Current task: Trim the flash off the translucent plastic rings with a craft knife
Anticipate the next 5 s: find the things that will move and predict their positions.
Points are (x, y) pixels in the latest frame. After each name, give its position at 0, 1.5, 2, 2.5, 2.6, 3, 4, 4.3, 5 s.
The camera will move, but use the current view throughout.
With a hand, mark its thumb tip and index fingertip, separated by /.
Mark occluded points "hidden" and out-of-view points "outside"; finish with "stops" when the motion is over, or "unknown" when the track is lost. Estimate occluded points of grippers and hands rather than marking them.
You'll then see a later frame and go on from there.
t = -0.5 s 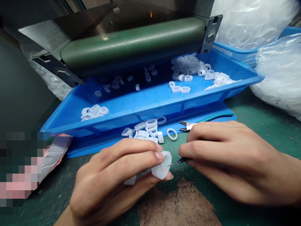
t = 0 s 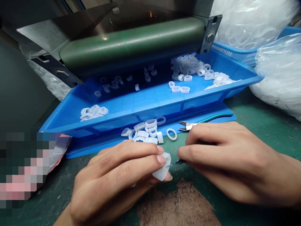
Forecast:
black craft knife: (182, 161) (180, 162) (179, 160) (177, 160) (177, 160) (189, 148) (201, 137) (206, 132) (206, 135)
translucent plastic ring: (163, 167) (161, 164) (159, 161) (159, 161) (159, 160) (158, 158) (154, 149) (106, 127) (130, 145)
translucent plastic ring: (172, 134) (172, 134) (172, 134) (172, 134) (172, 134) (172, 134) (172, 134) (172, 134) (177, 139)
small bunch of translucent plastic rings: (133, 185) (130, 183) (129, 177) (130, 177) (130, 176) (128, 170) (122, 158) (105, 143) (123, 150)
left hand: (159, 169)/(164, 165) (153, 165)/(162, 160) (152, 160)/(159, 154) (154, 160)/(160, 155) (154, 160)/(160, 154) (156, 162)/(157, 152) (162, 151)/(148, 140) (101, 120)/(109, 119) (156, 139)/(154, 129)
right hand: (194, 152)/(178, 159) (196, 153)/(181, 162) (193, 151)/(178, 160) (195, 152)/(178, 159) (195, 151)/(177, 158) (192, 146)/(178, 153) (192, 138)/(180, 143) (184, 137)/(176, 137) (179, 143)/(184, 150)

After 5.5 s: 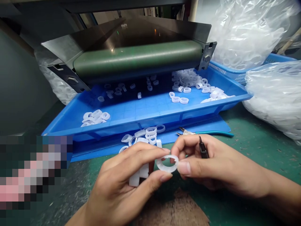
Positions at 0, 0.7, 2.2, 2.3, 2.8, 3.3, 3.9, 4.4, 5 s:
black craft knife: (203, 149) (186, 152) (183, 165) (183, 167) (182, 168) (180, 170) (185, 164) (181, 168) (181, 166)
translucent plastic ring: (144, 171) (136, 160) hidden hidden hidden hidden hidden hidden hidden
translucent plastic ring: (167, 163) (154, 150) (156, 162) (156, 163) (157, 166) (158, 165) (156, 160) (158, 163) (159, 164)
small bunch of translucent plastic rings: (136, 177) (128, 163) (129, 161) (129, 161) (130, 163) (132, 162) (131, 159) (132, 161) (135, 160)
left hand: (167, 166)/(175, 158) (163, 155)/(157, 146) (161, 152)/(165, 158) (161, 153)/(164, 161) (166, 156)/(166, 163) (165, 154)/(165, 169) (160, 146)/(164, 166) (161, 151)/(164, 165) (166, 155)/(165, 165)
right hand: (171, 189)/(175, 167) (166, 173)/(178, 167) (183, 169)/(189, 183) (183, 171)/(188, 184) (171, 174)/(167, 170) (178, 175)/(179, 184) (180, 173)/(175, 177) (148, 171)/(143, 155) (151, 173)/(146, 157)

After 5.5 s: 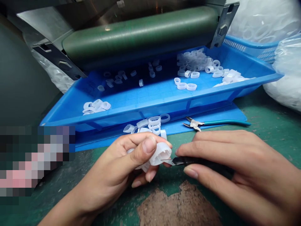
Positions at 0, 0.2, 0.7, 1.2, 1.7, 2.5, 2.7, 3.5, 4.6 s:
black craft knife: (189, 161) (189, 162) (189, 162) (187, 159) (190, 153) (187, 154) (188, 154) (186, 157) (185, 153)
translucent plastic ring: (161, 154) (161, 154) (162, 155) (162, 151) (161, 149) (162, 150) (162, 149) (163, 150) (163, 148)
left hand: (166, 138)/(171, 156) (165, 139)/(170, 157) (166, 139)/(169, 156) (168, 139)/(168, 149) (167, 139)/(168, 143) (169, 142)/(167, 143) (166, 143)/(167, 143) (166, 146)/(166, 146) (169, 144)/(165, 143)
right hand: (185, 171)/(180, 175) (184, 168)/(184, 180) (170, 167)/(164, 157) (189, 159)/(187, 173) (189, 157)/(192, 175) (192, 158)/(200, 184) (178, 160)/(182, 170) (185, 160)/(184, 172) (196, 155)/(195, 179)

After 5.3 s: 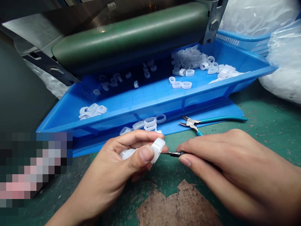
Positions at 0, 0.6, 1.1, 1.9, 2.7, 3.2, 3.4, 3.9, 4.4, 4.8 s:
black craft knife: (181, 154) (180, 156) (181, 160) (180, 163) (181, 183) (186, 179) (183, 178) (196, 164) (200, 144) (184, 138)
translucent plastic ring: (158, 150) (158, 153) (157, 156) (160, 159) (163, 159) (158, 158) (159, 158) (159, 153) (154, 149) (148, 144)
small bunch of translucent plastic rings: (127, 154) (127, 155) (127, 156) (130, 157) (134, 160) (128, 157) (130, 157) (126, 156) (124, 157) (118, 154)
left hand: (161, 150)/(160, 143) (157, 144)/(163, 145) (159, 145)/(167, 151) (162, 153)/(166, 153) (170, 158)/(168, 152) (163, 150)/(167, 153) (169, 152)/(168, 157) (166, 144)/(163, 149) (158, 149)/(157, 136) (153, 143)/(151, 130)
right hand: (190, 153)/(189, 179) (175, 163)/(178, 168) (179, 163)/(189, 181) (183, 167)/(195, 187) (177, 178)/(216, 201) (195, 167)/(161, 174) (189, 160)/(164, 172) (181, 156)/(169, 167) (178, 152)/(186, 155) (180, 144)/(186, 167)

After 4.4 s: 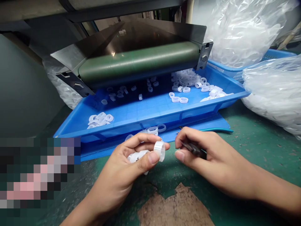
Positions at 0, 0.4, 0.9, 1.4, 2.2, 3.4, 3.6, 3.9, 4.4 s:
black craft knife: (194, 149) (181, 144) (178, 148) (180, 149) (181, 149) (186, 159) (185, 158) stops
translucent plastic ring: (159, 151) (155, 147) (156, 146) (157, 147) (157, 147) (158, 157) stops
left hand: (163, 150)/(161, 142) (159, 146)/(157, 137) (161, 146)/(156, 137) (161, 144)/(157, 137) (159, 147)/(156, 138) (161, 147)/(164, 147) (159, 148)/(164, 149) (159, 148)/(164, 149) (162, 147)/(164, 149)
right hand: (177, 155)/(183, 158) (179, 148)/(183, 167) (180, 148)/(191, 174) (184, 149)/(206, 175) (185, 148)/(213, 175) (184, 159)/(192, 178) (184, 163)/(190, 177) (183, 163)/(184, 175) (186, 161)/(194, 178)

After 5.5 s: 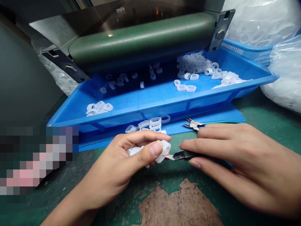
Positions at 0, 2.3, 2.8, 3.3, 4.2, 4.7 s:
black craft knife: (189, 156) (188, 158) (187, 160) stops
translucent plastic ring: (163, 151) (164, 155) (164, 157) (165, 157) (164, 149) (164, 149)
left hand: (170, 143)/(171, 145) (169, 143)/(171, 145) (168, 142)/(174, 149) (170, 142)/(176, 152) (168, 141)/(168, 139) (166, 143)/(166, 136)
right hand: (192, 155)/(195, 171) (196, 164)/(210, 180) unknown

